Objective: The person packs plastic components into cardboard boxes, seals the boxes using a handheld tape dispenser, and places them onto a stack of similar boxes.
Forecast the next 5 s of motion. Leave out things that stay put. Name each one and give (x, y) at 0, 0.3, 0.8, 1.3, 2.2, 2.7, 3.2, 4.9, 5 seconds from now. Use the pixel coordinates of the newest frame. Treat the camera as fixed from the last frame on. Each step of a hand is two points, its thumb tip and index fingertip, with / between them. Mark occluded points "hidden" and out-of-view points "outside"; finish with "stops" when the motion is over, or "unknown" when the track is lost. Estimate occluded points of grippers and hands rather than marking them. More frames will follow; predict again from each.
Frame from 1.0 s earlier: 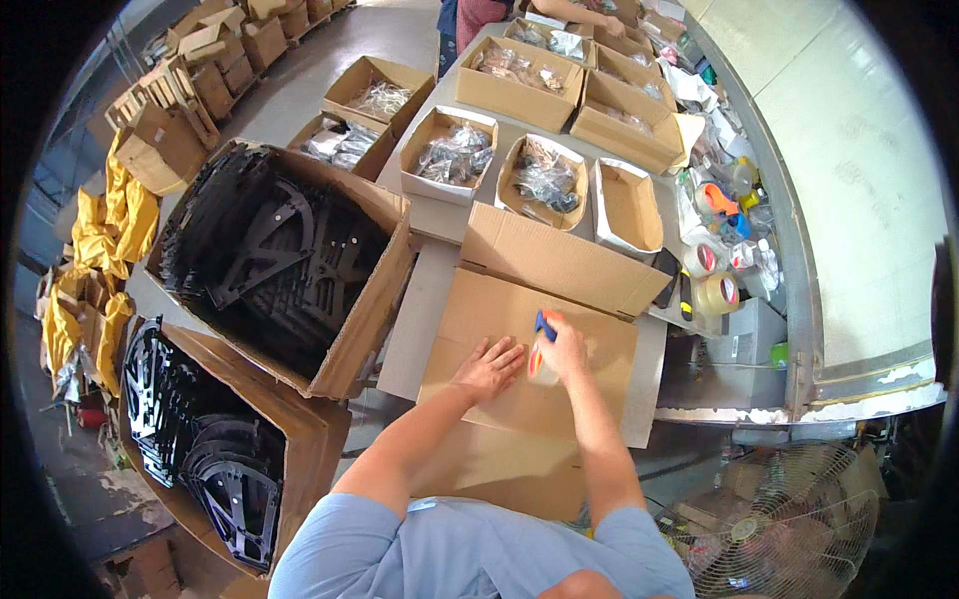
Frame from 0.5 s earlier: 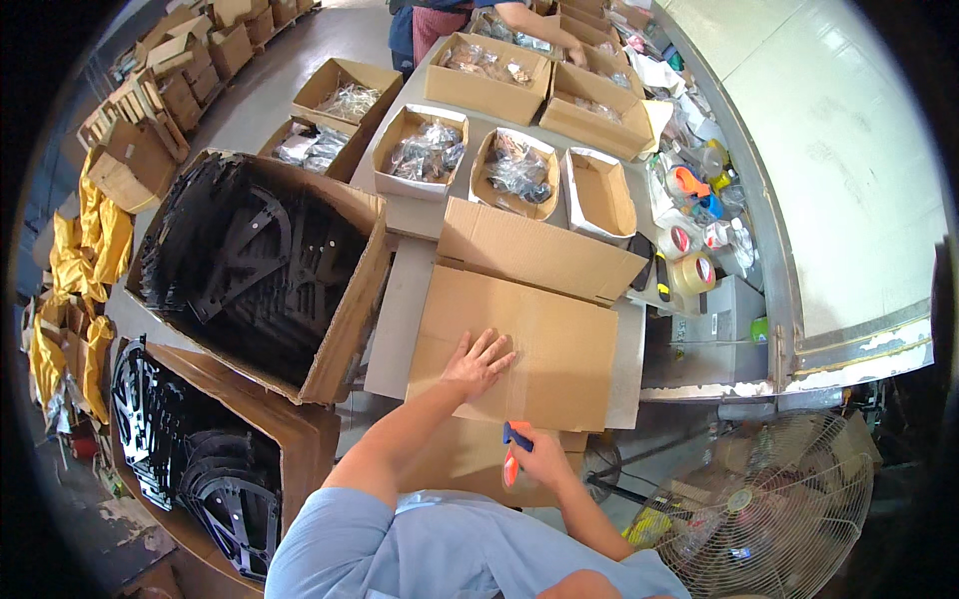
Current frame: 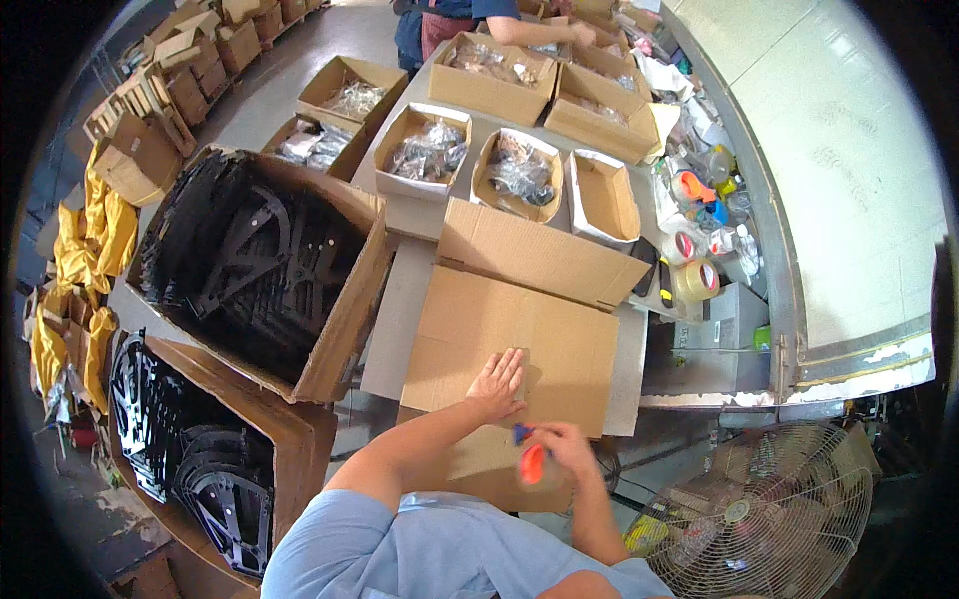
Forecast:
blue and orange tape dispenser: (529, 454) (551, 425) (551, 425) (551, 425) (539, 401) (460, 373) (477, 387) (545, 415) (545, 415)
shallow closed cardboard box: (509, 352) (509, 352) (469, 379) (463, 402) (477, 404) (450, 425) (473, 412) (548, 408) (555, 413)
left hand: (521, 405)/(524, 365) (521, 448)/(527, 401) (492, 447)/(509, 421) (421, 428)/(400, 423) (441, 372)/(433, 371) (409, 355)/(432, 355) (424, 363)/(424, 364) (530, 357)/(532, 339) (557, 351)/(567, 330)
right hand: (534, 432)/(529, 431) (507, 391)/(534, 367) (502, 311)/(514, 315) (432, 326)/(431, 319) (513, 440)/(526, 416) (475, 402)/(460, 365) (492, 408)/(473, 378) (560, 463)/(588, 453) (555, 451)/(579, 440)

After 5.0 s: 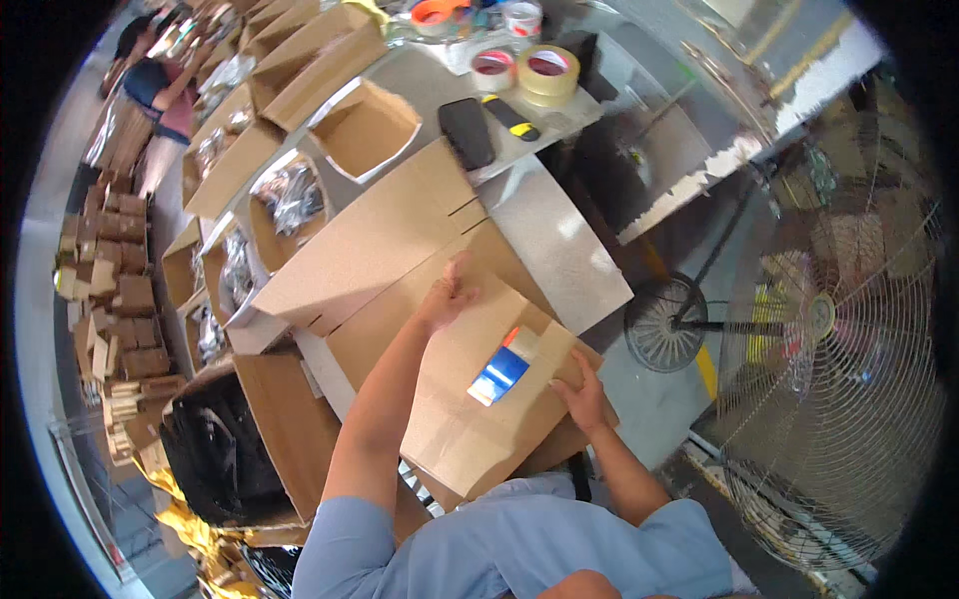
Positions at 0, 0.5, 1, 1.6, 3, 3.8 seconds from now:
blue and orange tape dispenser: (503, 368) (503, 368) (503, 368) (569, 351) (559, 308) hidden
shallow closed cardboard box: (479, 385) (479, 389) (444, 419) (450, 423) (442, 433) outside
left hand: (471, 292)/(465, 263) (482, 292)/(471, 293) (498, 372)/(504, 370) (504, 378)/(506, 373) (404, 491)/(399, 470) outside
right hand: (551, 385)/(575, 349) (550, 377)/(565, 369) (517, 401)/(524, 389) (580, 347)/(585, 330) (510, 394)/(503, 362) outside

